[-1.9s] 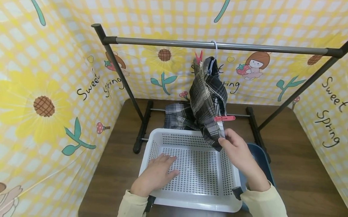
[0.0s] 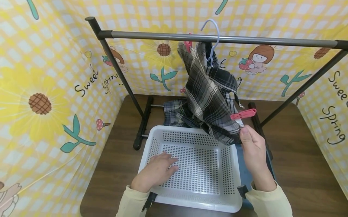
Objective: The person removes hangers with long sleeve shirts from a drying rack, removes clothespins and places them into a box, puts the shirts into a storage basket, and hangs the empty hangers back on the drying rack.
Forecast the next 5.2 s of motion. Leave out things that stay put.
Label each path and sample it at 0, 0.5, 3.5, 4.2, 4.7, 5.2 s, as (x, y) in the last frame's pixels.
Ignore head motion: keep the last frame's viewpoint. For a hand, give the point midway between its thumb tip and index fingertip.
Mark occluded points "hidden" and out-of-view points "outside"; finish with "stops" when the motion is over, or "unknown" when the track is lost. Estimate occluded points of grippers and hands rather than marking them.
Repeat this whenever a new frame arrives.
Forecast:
gray plaid shirt: (211, 96) (211, 96) hidden (187, 171) (189, 164) (191, 153)
light blue hanger: (213, 50) (211, 50) hidden (148, 174) (164, 143) (182, 107)
red clothespin: (244, 114) (246, 114) hidden (289, 210) (273, 178) (254, 140)
red clothespin: (188, 45) (186, 46) hidden (81, 201) (107, 166) (133, 132)
left hand: (172, 163) (188, 195) unknown

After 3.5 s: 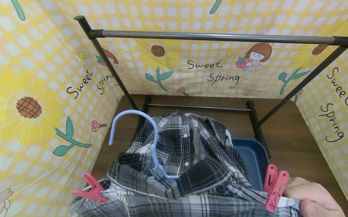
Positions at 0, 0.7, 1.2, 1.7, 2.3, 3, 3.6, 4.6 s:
gray plaid shirt: hidden (184, 172) (185, 166) (186, 155) (192, 153) (190, 153) stops
light blue hanger: hidden (143, 176) (156, 149) (176, 108) (180, 103) (181, 114) (179, 112) (174, 108)
red clothespin: hidden (287, 210) (271, 181) (250, 141) (255, 137) (248, 137) (245, 141) (250, 135)
red clothespin: hidden (74, 205) (97, 175) (126, 134) (128, 131) (127, 136) stops

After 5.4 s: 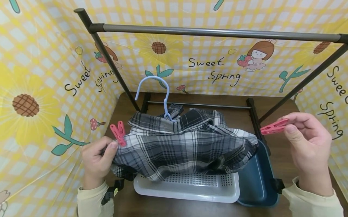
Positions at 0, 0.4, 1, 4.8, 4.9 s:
red clothespin: (273, 127) (274, 129) (266, 132) hidden hidden
right hand: (277, 122) (274, 124) (260, 128) unknown

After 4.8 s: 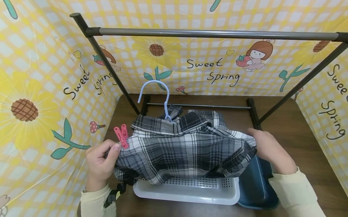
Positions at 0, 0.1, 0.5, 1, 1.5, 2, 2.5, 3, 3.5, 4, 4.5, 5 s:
gray plaid shirt: (184, 149) (184, 149) (183, 150) (183, 151) (184, 151) (183, 149) (177, 151) (167, 152) (168, 166) (173, 167) (174, 169) (176, 169)
light blue hanger: (166, 106) (166, 106) (167, 107) (168, 107) (170, 106) (175, 103) (183, 106) (190, 109) (194, 111) (198, 112) (198, 112) (201, 113)
red clothespin: (122, 136) (122, 136) (123, 136) (124, 136) (126, 135) (128, 133) (133, 136) (138, 137) (142, 137) (145, 136) (143, 140) (145, 140)
left hand: (113, 148) (113, 148) (114, 147) (115, 148) (117, 147) (120, 147) (124, 149) (128, 151) (131, 151) (132, 151) stops

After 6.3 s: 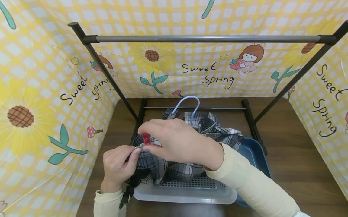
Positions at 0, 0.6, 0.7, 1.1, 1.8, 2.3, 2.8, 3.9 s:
gray plaid shirt: (177, 166) (177, 164) (177, 163) (178, 160) (179, 154) (184, 150) stops
red clothespin: (146, 139) (159, 138) (161, 138) (169, 138) (185, 133) (201, 128) (210, 128) (238, 131)
right hand: (138, 142) (148, 140) (151, 139) (157, 140) (172, 135) (188, 128) (197, 123) (226, 125)

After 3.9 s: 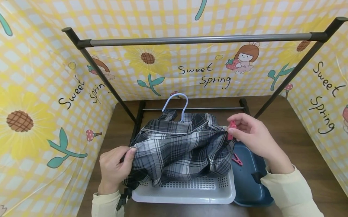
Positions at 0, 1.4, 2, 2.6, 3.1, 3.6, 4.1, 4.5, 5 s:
light blue hanger: (184, 111) (182, 111) (183, 111) (183, 112) (183, 111) (184, 114) (180, 111) (178, 110) (172, 110)
red clothespin: (232, 130) (241, 145) hidden hidden (252, 166) stops
right hand: (221, 125) (231, 146) (230, 158) (232, 155) (239, 133) (223, 135) (229, 138) stops

